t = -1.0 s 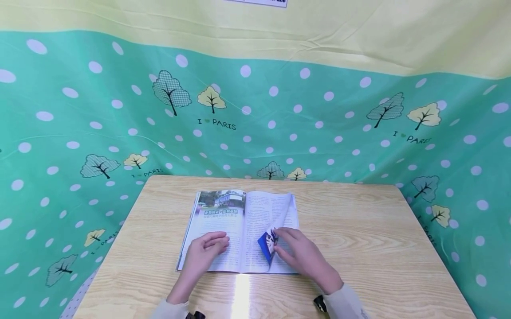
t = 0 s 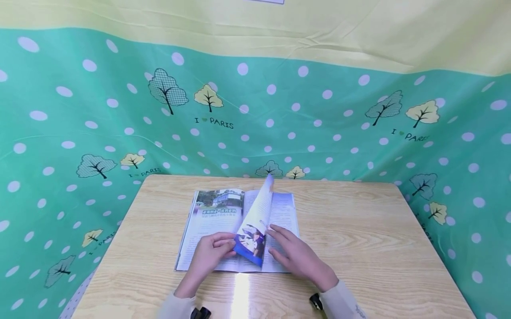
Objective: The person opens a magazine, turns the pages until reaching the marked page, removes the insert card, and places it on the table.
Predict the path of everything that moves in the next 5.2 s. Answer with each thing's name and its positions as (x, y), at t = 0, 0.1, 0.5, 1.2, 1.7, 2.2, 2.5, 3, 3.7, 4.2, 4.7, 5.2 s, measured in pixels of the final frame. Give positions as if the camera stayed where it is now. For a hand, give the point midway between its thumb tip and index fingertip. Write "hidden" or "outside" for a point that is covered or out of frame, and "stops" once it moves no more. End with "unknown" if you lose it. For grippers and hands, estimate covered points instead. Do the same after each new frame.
left hand: (231, 242) (226, 242) (210, 244) (181, 252) (174, 255) (169, 255) (167, 251) (175, 248) (212, 240) (235, 241) (236, 243) (219, 243)
right hand: (265, 242) (268, 241) (273, 239) (276, 260) (276, 259) (277, 260) (277, 261) (282, 251) (276, 242) (262, 242) (261, 241) (267, 241)

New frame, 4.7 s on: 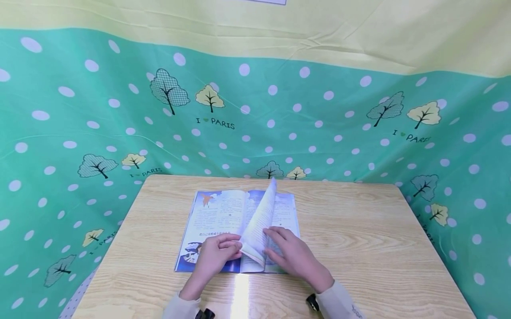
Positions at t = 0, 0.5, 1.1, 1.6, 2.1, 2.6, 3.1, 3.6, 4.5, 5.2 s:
left hand: (237, 243) (220, 244) (192, 251) (176, 253) (174, 248) (177, 245) (180, 244) (182, 244) stops
right hand: (261, 242) (267, 241) (269, 258) (269, 259) (270, 262) (273, 268) (269, 266) (272, 269) (270, 269) (278, 261)

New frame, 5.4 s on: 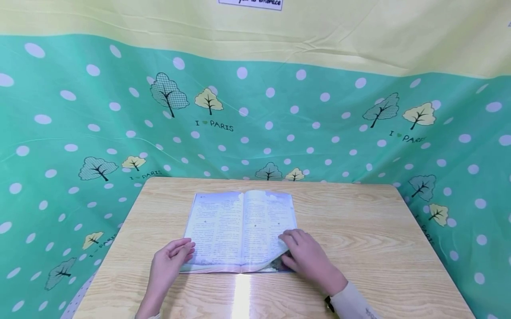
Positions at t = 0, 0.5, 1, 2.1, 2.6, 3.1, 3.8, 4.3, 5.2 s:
left hand: (185, 244) (201, 241) (226, 239) (208, 248) (185, 253) (179, 254) (176, 249) (175, 248) (226, 241)
right hand: (278, 249) (283, 233) (267, 236) (266, 253) (266, 258) (267, 259) (277, 259) (290, 245) (263, 238)

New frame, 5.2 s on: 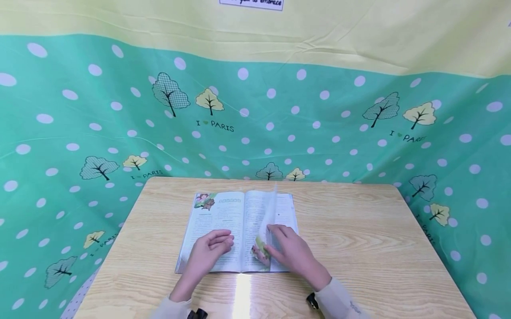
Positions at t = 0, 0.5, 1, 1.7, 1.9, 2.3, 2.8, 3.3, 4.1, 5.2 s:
left hand: (227, 240) (240, 246) (217, 247) (190, 249) (187, 250) (184, 251) (183, 250) (181, 248) (209, 242) (239, 246)
right hand: (263, 238) (255, 240) (262, 244) (261, 257) (261, 258) (262, 259) (268, 265) (278, 247) (273, 239) (257, 242)

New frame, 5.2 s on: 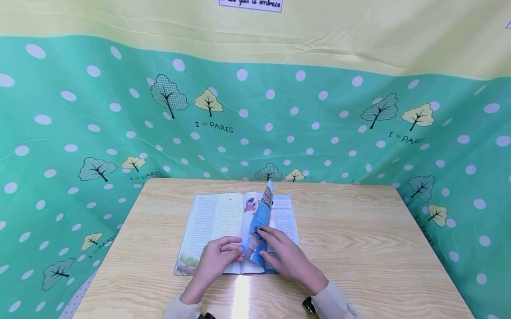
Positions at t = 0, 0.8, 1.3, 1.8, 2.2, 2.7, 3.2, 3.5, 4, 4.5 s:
left hand: (238, 247) (195, 250) (182, 255) (176, 259) (173, 258) (174, 256) (196, 248) (207, 247) (216, 252) (217, 255)
right hand: (256, 243) (274, 226) (277, 223) (278, 223) (277, 226) (276, 228) (274, 231) (273, 232) (271, 234) (273, 238)

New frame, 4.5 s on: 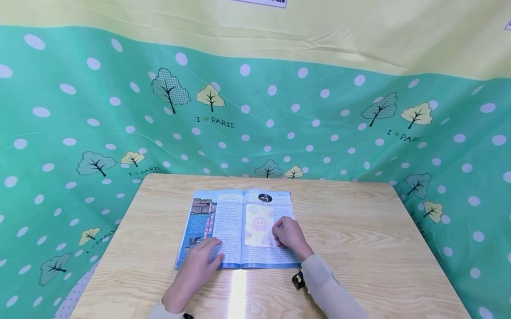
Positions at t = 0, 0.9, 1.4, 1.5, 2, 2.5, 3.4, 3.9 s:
pale pink cartoon insert card: (260, 226) (262, 227) (265, 228) (267, 228) (293, 228) (330, 234) (339, 235) (339, 235)
left hand: (218, 250) (216, 248) (213, 246) (212, 246) stops
right hand: (273, 234) (276, 229) (276, 226) (278, 226) (305, 227) (344, 234) (355, 235) (343, 233)

